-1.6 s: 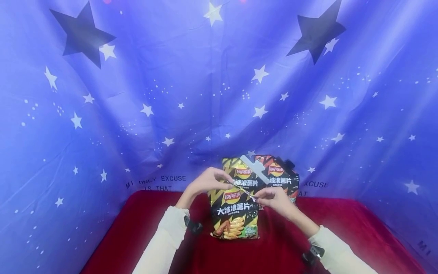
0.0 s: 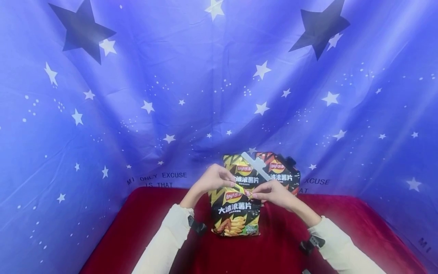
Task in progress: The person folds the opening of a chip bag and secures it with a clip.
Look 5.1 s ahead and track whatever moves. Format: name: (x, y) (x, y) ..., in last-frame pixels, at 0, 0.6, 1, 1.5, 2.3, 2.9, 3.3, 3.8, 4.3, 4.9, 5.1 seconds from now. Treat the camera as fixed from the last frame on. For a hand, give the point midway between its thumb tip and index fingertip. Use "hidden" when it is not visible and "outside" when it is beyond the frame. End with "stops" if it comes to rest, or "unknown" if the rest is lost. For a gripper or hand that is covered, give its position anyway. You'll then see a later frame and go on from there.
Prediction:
right hand: (258, 197) (257, 196) (257, 194) (256, 194) (265, 208) (305, 254) (320, 273) outside outside (320, 273) (320, 273)

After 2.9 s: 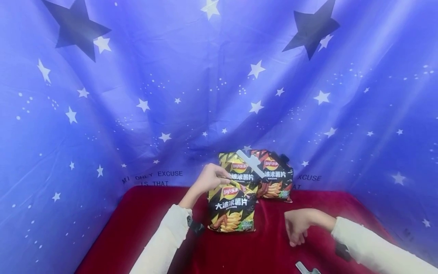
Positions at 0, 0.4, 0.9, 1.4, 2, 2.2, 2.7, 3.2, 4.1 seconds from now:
black bag clip: (305, 270) (305, 270) (306, 271) (303, 266) (300, 264) (300, 264) (291, 250) (274, 207) (264, 176)
right hand: (299, 247) (313, 265) outside (317, 267) (313, 265) (313, 266) (298, 245) (280, 203) (274, 172)

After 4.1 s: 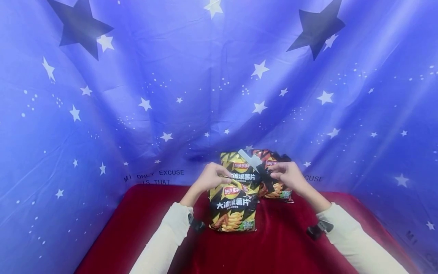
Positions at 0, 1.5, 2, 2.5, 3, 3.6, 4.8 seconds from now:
black bag clip: (266, 177) (247, 181) (246, 182) (244, 183) stops
right hand: (276, 173) (256, 176) (254, 178) (250, 179) stops

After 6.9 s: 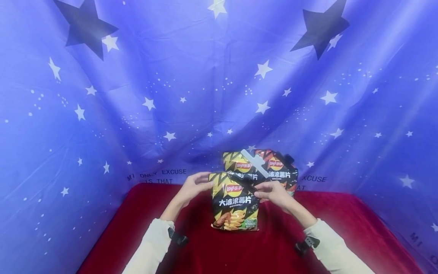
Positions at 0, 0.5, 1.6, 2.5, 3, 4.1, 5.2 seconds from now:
yellow and black chip bag: (235, 202) (235, 202) (212, 174) (204, 176) stops
black bag clip: (243, 183) (243, 182) (223, 155) (214, 159) stops
left hand: (218, 179) (218, 189) (197, 159) (190, 161) (191, 163) (192, 166) (194, 167)
right hand: (259, 193) (260, 193) (236, 166) (228, 169) (227, 170) stops

